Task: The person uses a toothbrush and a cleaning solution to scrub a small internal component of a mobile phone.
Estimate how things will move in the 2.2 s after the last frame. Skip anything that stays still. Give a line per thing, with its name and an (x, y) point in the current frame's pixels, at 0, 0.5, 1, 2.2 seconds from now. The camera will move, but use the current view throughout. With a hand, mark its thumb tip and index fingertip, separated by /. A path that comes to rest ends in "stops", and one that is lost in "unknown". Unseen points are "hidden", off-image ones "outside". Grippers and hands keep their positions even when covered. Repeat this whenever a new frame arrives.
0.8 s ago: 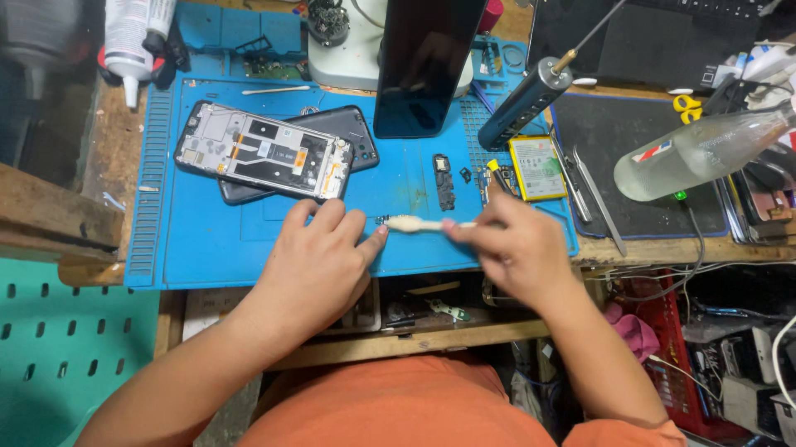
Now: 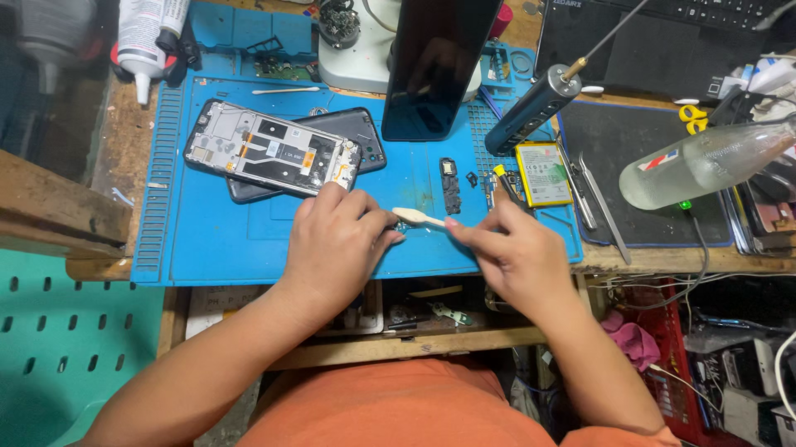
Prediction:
cream toothbrush: (444, 225) (472, 228) (465, 230) (464, 233)
right hand: (474, 240)/(450, 227) (516, 249)/(484, 225) (513, 248)/(468, 226) (511, 251)/(473, 232)

